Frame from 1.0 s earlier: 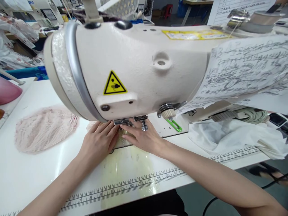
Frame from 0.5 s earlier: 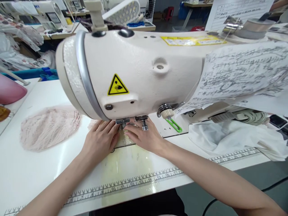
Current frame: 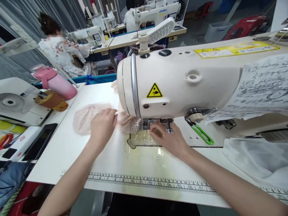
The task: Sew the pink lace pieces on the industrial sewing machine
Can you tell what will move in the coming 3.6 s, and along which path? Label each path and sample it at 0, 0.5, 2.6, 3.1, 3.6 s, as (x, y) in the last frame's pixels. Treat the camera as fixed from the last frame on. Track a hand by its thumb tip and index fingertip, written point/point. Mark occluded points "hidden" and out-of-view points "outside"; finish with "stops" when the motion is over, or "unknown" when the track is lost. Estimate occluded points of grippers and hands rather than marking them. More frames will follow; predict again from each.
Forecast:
pink lace piece: (88, 118) (96, 114) hidden hidden (139, 157)
left hand: (117, 116)/(117, 117) (102, 118)/(100, 121) unknown
right hand: (157, 127)/(154, 133) (155, 128)/(154, 132) (155, 130)/(153, 134) (154, 129)/(153, 133) (160, 124)/(154, 124)

